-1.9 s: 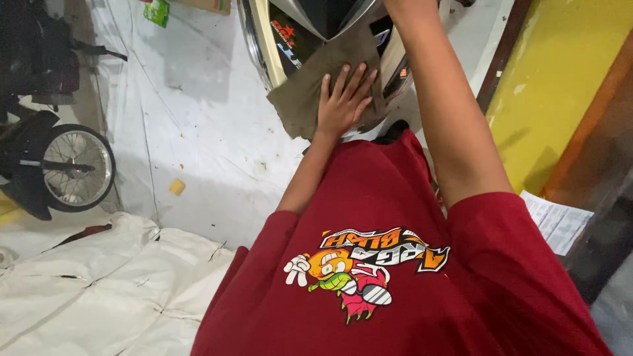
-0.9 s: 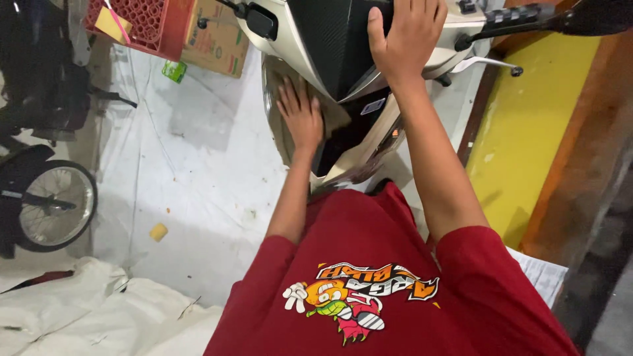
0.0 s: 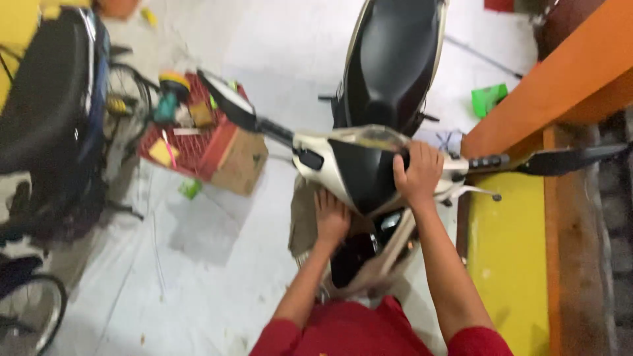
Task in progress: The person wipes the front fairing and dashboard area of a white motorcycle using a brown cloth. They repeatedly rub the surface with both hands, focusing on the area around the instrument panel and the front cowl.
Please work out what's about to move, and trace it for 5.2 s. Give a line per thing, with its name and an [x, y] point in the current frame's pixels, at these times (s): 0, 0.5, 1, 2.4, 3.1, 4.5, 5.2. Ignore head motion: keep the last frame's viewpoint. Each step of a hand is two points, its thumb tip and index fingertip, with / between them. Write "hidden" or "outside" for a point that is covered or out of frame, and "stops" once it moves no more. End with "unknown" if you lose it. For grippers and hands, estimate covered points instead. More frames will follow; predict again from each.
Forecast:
brown cloth: [310, 216] [307, 207] [322, 228] [330, 235] [304, 217] [312, 247] [315, 247]
left hand: [349, 204]/[342, 188] [338, 199]/[331, 181] [357, 241]/[358, 223] [359, 220]/[347, 206] [335, 198]/[321, 185] [331, 228]/[318, 209] [341, 236]/[331, 217]
right hand: [395, 149]/[409, 139] [396, 147]/[407, 139] [398, 146]/[408, 137] [382, 149]/[393, 138] [379, 149]/[391, 139] [380, 152]/[393, 139] [375, 147]/[380, 132]

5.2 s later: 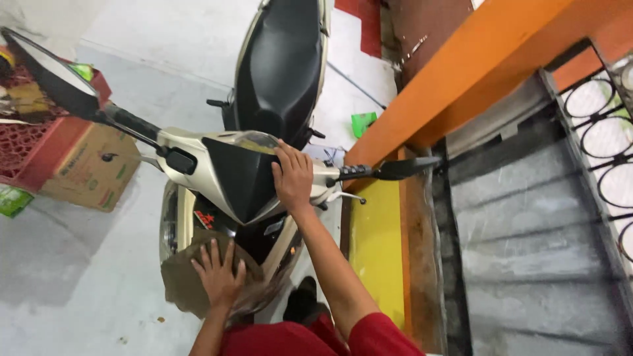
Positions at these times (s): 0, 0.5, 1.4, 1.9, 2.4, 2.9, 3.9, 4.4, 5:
brown cloth: [210, 273] [208, 256] [221, 269] [213, 250] [205, 260] [224, 265] [219, 284] [232, 269] [224, 269]
left hand: [241, 258]/[230, 238] [250, 244]/[241, 226] [257, 267]/[257, 248] [251, 230]/[241, 216] [232, 232]/[218, 216] [257, 263]/[253, 244] [232, 253]/[206, 245] [245, 235]/[223, 228] [243, 246]/[226, 235]
right hand: [272, 162]/[278, 148] [277, 159]/[281, 148] [284, 161]/[286, 149] [288, 164]/[290, 153] [287, 166]/[290, 155] [284, 168]/[288, 157] [270, 191]/[276, 153] stops

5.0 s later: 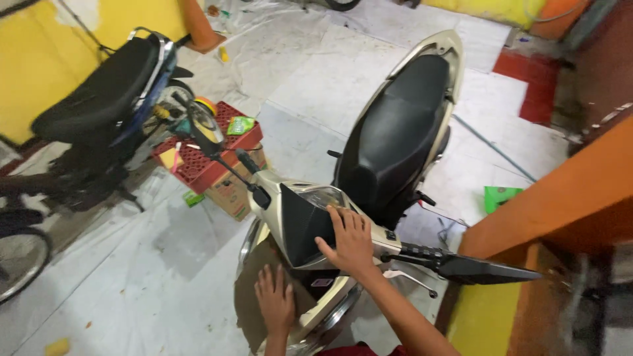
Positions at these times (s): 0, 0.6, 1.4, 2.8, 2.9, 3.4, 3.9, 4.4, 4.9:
brown cloth: [267, 293] [260, 289] [261, 270] [259, 283] [256, 280] [271, 286] [262, 264] [257, 257] [263, 278]
left hand: [290, 279]/[280, 263] [285, 262]/[271, 247] [298, 281]/[299, 265] [288, 302]/[291, 282] [285, 288]/[284, 267] [306, 308]/[313, 290] [294, 256]/[289, 238] [287, 266]/[287, 246] [297, 310]/[308, 293]
right hand: [319, 238]/[332, 204] [314, 236]/[327, 203] [290, 276]/[285, 242] [297, 224]/[296, 209] [296, 222]/[294, 210] [299, 224]/[297, 212] [297, 222]/[295, 211] [293, 222]/[290, 212] [295, 217]/[291, 207]

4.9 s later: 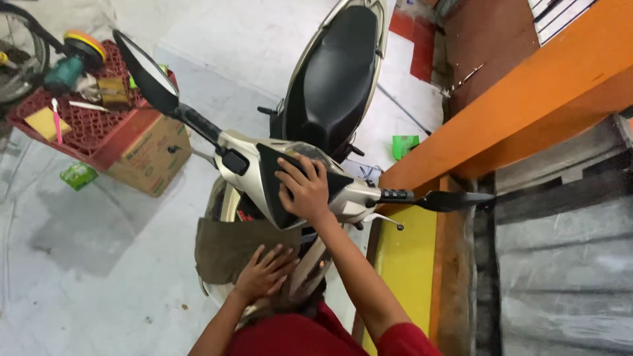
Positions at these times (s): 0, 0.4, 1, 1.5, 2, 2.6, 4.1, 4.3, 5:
brown cloth: [243, 251] [233, 228] [241, 240] [240, 292] [250, 299] [245, 266] [256, 253] [243, 280] [232, 296]
left hand: [286, 272]/[294, 254] [272, 218]/[265, 202] [289, 225]/[276, 210] [248, 263]/[227, 257] [269, 271]/[250, 262] [285, 260]/[280, 241] [293, 254]/[277, 235] [268, 272]/[246, 261] [247, 277]/[225, 273]
right hand: [284, 180]/[279, 171] [284, 179]/[279, 169] [282, 183]/[278, 173] [281, 193]/[277, 184] [280, 197]/[276, 190] [282, 189]/[278, 183] [295, 185]/[292, 179] [292, 186]/[290, 180] [291, 187]/[287, 183]

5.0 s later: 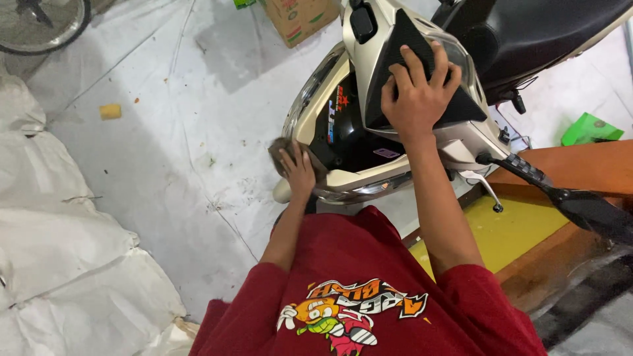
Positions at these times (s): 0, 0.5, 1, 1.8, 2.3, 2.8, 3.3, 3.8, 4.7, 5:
brown cloth: [293, 160] [319, 131] [323, 134] [339, 97] [303, 154] [324, 141] [317, 149] [311, 154] [312, 141] [319, 103]
left hand: [311, 153]/[297, 138] [348, 162]/[359, 147] [376, 140]/[374, 119] [378, 108]/[380, 86] [319, 156]/[305, 135] [362, 138]/[350, 119] [358, 131]/[338, 107] [334, 151]/[316, 124] [339, 151]/[340, 122] [368, 108]/[371, 85]
right hand: [399, 78]/[397, 70] [399, 77]/[395, 70] [411, 91]/[406, 83] [412, 84]/[411, 73] [398, 76]/[394, 65] [395, 74]/[391, 67] [379, 77]/[382, 70] [390, 78]/[392, 73] [392, 74]/[393, 69] [394, 77]/[402, 63]

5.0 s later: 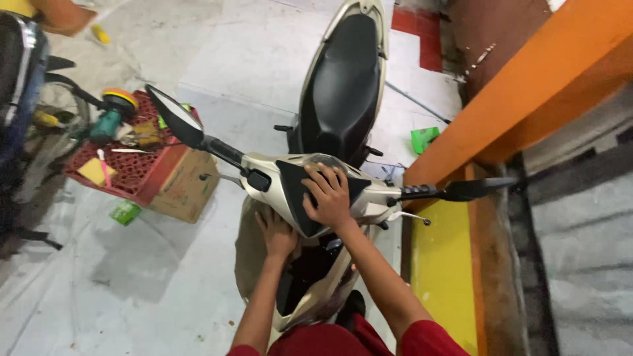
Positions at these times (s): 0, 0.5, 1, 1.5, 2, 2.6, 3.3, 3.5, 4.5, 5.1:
brown cloth: [259, 245] [262, 287] [260, 254] [267, 276] [269, 288] [282, 283] [286, 277] [276, 276] [257, 256] [271, 273]
left hand: [299, 221]/[288, 205] [294, 284]/[289, 260] [282, 225]/[270, 210] [278, 254]/[259, 243] [289, 252]/[270, 241] [319, 249]/[305, 236] [320, 245]/[307, 232] [307, 251]/[297, 238] [289, 229]/[280, 214] [306, 250]/[296, 232]
right hand: [305, 194]/[304, 183] [301, 190]/[304, 169] [303, 186]/[309, 163] [305, 191]/[308, 167] [307, 201]/[307, 170] [307, 200]/[307, 169] [304, 198]/[303, 166] [304, 198]/[304, 166] [310, 196]/[311, 165] [306, 195]/[310, 166]

